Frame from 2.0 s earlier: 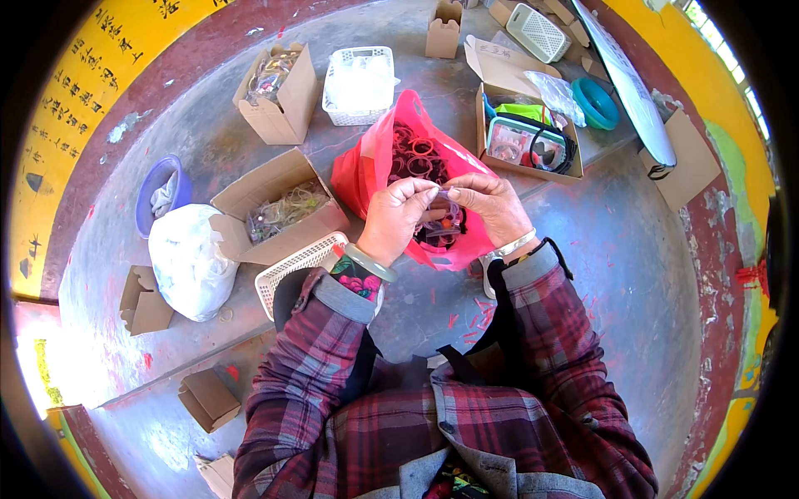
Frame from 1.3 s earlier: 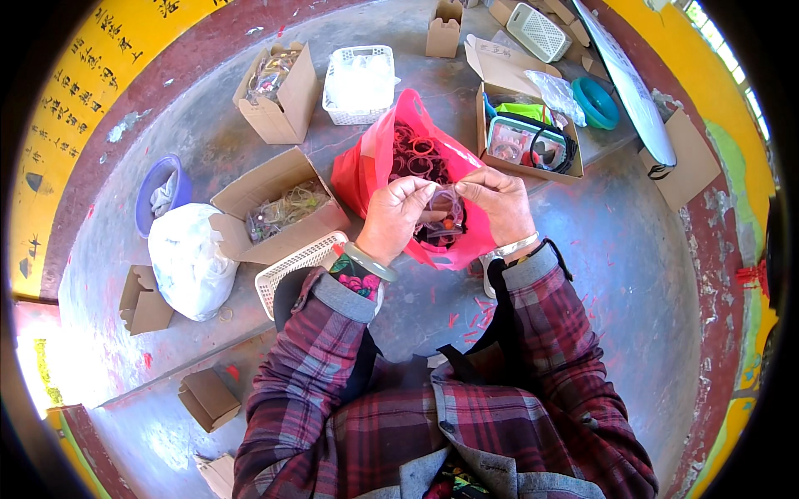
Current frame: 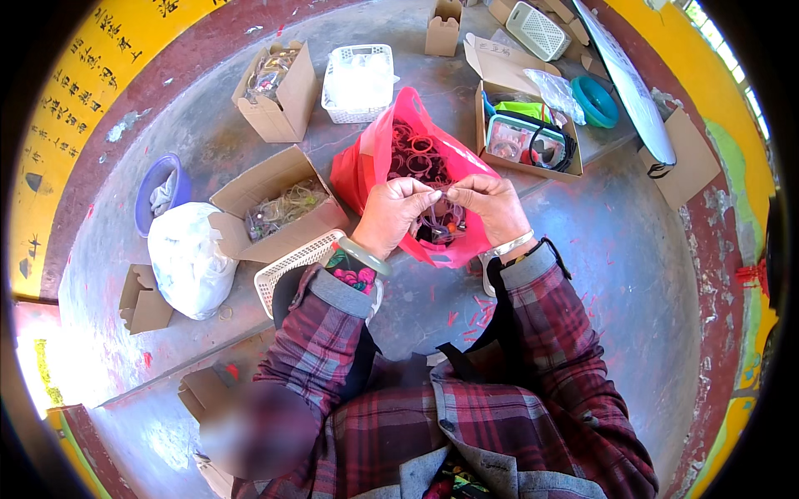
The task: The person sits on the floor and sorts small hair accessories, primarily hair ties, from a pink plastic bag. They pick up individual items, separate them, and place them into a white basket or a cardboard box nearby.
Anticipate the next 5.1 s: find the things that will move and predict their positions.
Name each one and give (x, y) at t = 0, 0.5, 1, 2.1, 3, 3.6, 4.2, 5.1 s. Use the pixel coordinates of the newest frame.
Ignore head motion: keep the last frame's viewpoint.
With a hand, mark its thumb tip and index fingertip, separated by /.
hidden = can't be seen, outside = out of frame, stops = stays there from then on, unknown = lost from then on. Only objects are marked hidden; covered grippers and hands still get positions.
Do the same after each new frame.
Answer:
clear plastic pouch with purple hair ties: (441, 218) (440, 213) (442, 216) (276, 183) hidden hidden hidden hidden
left hand: (436, 193)/(437, 198) (430, 188)/(433, 195) (443, 194)/(444, 197) (270, 180)/(274, 170) (264, 252)/(267, 245) (318, 284)/(312, 283) (328, 266)/(319, 260) (341, 260)/(330, 251)
right hand: (452, 193)/(449, 191) (458, 187)/(450, 189) (458, 190)/(453, 193) (448, 184)/(438, 184) (445, 189)/(436, 194) (439, 210)/(431, 214) (437, 208)/(429, 213) (432, 215)/(426, 222)

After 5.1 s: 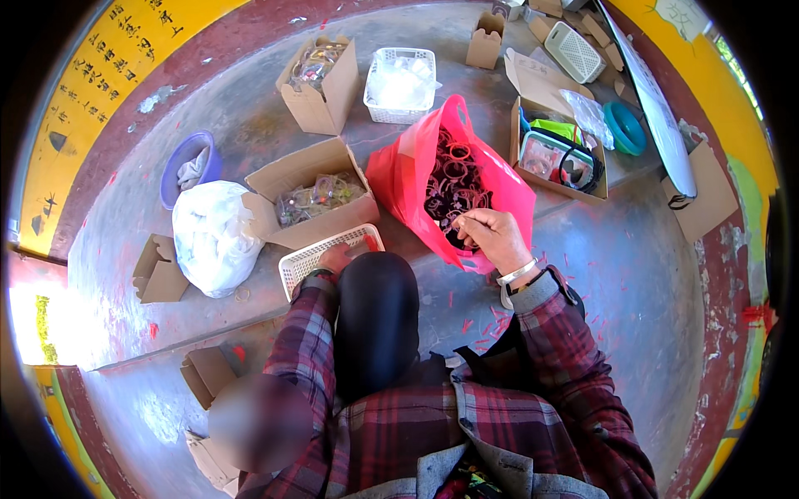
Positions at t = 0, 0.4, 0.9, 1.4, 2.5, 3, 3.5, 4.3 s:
small clear plastic pouch with red strip: hidden hidden hidden hidden (342, 221) (457, 183) (466, 187) (465, 183)
left hand: (363, 257)/(352, 246) (347, 255)/(343, 253) (351, 255)/(346, 254) (347, 252)/(346, 254) (337, 225)/(337, 227) (449, 173)/(450, 172) (462, 180)/(464, 180) (463, 185)/(468, 188)
right hand: (463, 219)/(456, 226) (459, 221)/(452, 227) (456, 223)/(452, 229) (457, 226)/(451, 231) (459, 226)/(452, 233) (486, 176)/(472, 185) (472, 197)/(465, 193) (473, 198)/(467, 198)

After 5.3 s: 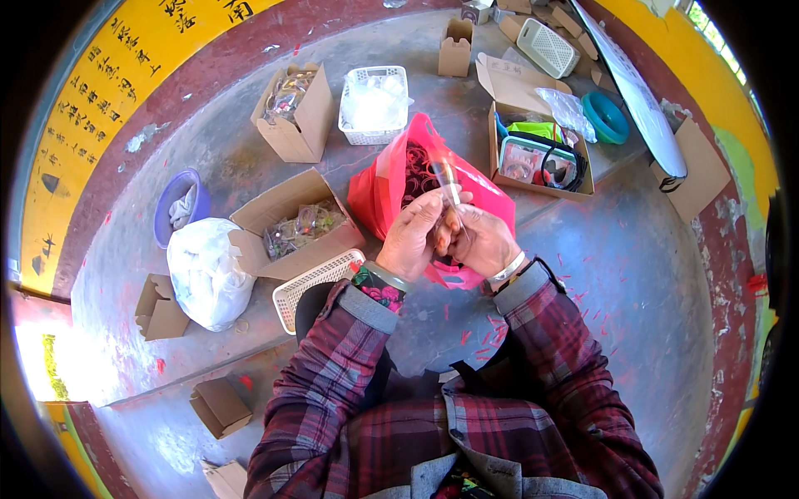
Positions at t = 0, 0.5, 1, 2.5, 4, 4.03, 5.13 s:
small clear plastic pouch with red strip: (449, 200) (449, 213) (449, 204) (455, 220) (456, 221) (456, 221) (456, 233)
left hand: (434, 197)/(461, 196) (440, 204)/(434, 206) (441, 205)/(443, 204) (445, 205)/(454, 214) (449, 211)/(452, 212) (448, 211)/(452, 212) (450, 250)/(458, 240)
right hand: (464, 204)/(455, 225) (463, 202)/(451, 208) (465, 205)/(457, 206) (467, 210)/(461, 209) (462, 216)/(469, 215) (462, 216)/(469, 215) (442, 247)/(425, 236)

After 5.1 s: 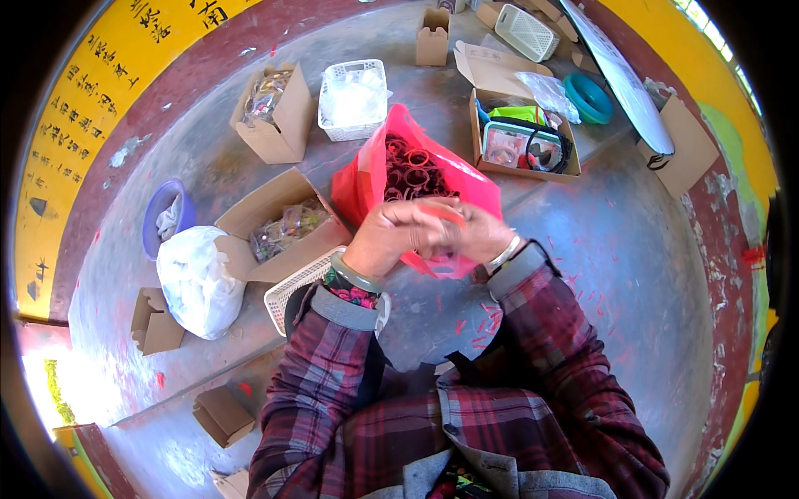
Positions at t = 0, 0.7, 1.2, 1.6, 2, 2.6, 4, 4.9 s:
small clear plastic pouch with red strip: (442, 222) (430, 216) (427, 210) (433, 204) (437, 209) (447, 219) (444, 235) (435, 228)
left hand: (437, 240)/(444, 228) (428, 200)/(427, 203) (432, 201)/(425, 205) (437, 207)/(432, 210) (440, 213)/(433, 211) (443, 228)/(447, 223) (446, 252)/(454, 235) (432, 219)/(438, 214)
right hand: (429, 237)/(411, 227) (440, 214)/(436, 214) (450, 202)/(449, 197) (451, 203)/(452, 190) (452, 206)/(454, 202) (450, 208)/(451, 204) (446, 232)/(452, 240) (454, 218)/(449, 215)

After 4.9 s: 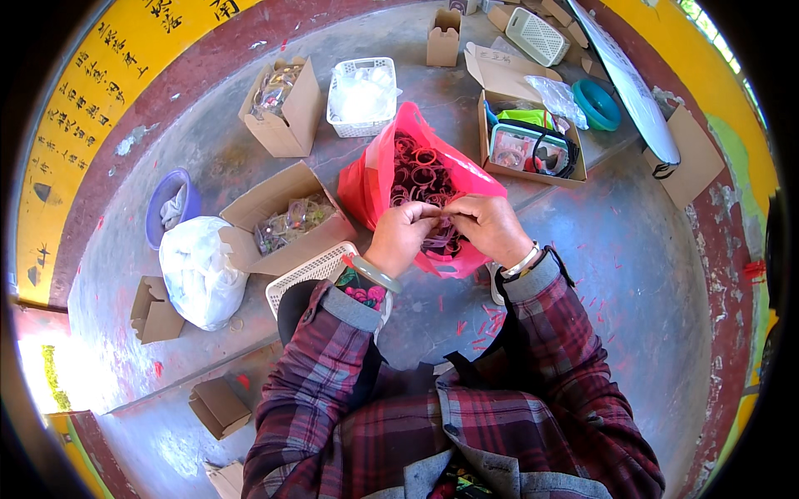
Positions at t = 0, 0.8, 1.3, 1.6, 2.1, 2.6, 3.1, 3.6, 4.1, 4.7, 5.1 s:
small clear plastic pouch with red strip: (439, 227) (421, 205) (401, 193) (405, 192) (405, 192) (403, 192) (402, 191) (410, 201) (420, 205) (426, 218) (432, 222)
hair ties with yellow bead: hidden hidden hidden hidden hidden hidden (442, 174) (471, 175) (473, 177) (439, 204) (440, 206)
left hand: (436, 218)/(442, 213) (415, 198)/(419, 194) (380, 188)/(391, 179) (381, 187)/(393, 179) (385, 188)/(396, 181) (384, 187)/(397, 180) (387, 185)/(398, 178) (399, 191)/(410, 185) (414, 194)/(428, 190) (428, 207)/(432, 205) (432, 212)/(435, 208)
right hand: (458, 217)/(454, 214) (449, 200)/(444, 192) (432, 216)/(425, 215) (409, 240)/(407, 239) (432, 200)/(430, 196) (444, 188)/(444, 175) (454, 174)/(449, 167) (483, 156)/(466, 154) (479, 165)/(470, 154) (444, 208)/(438, 198) (448, 206)/(448, 204)

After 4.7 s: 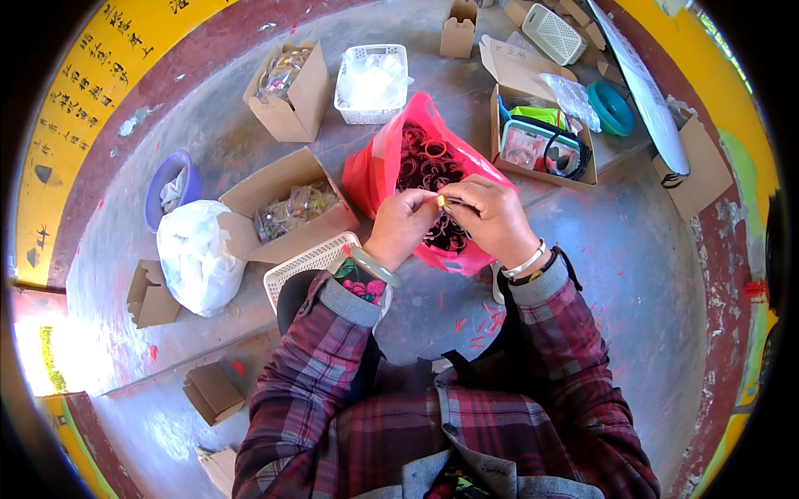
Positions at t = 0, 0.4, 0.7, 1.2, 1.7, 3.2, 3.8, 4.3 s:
small clear plastic pouch with red strip: (433, 215) (439, 219) (444, 221) (449, 224) (451, 218) stops
left hand: (436, 204)/(440, 201) (439, 209)/(443, 204) (449, 216)/(453, 207) (453, 226)/(457, 218) (458, 220)/(461, 218) (456, 221)/(458, 208) (461, 223)/(462, 205) (458, 220)/(458, 200)
right hand: (454, 206)/(448, 196) (457, 204)/(458, 202) (464, 205)/(462, 198) (463, 214)/(465, 211) (450, 202)/(452, 198) (468, 210)/(464, 203) (471, 219)/(453, 216) (473, 213)/(453, 211)

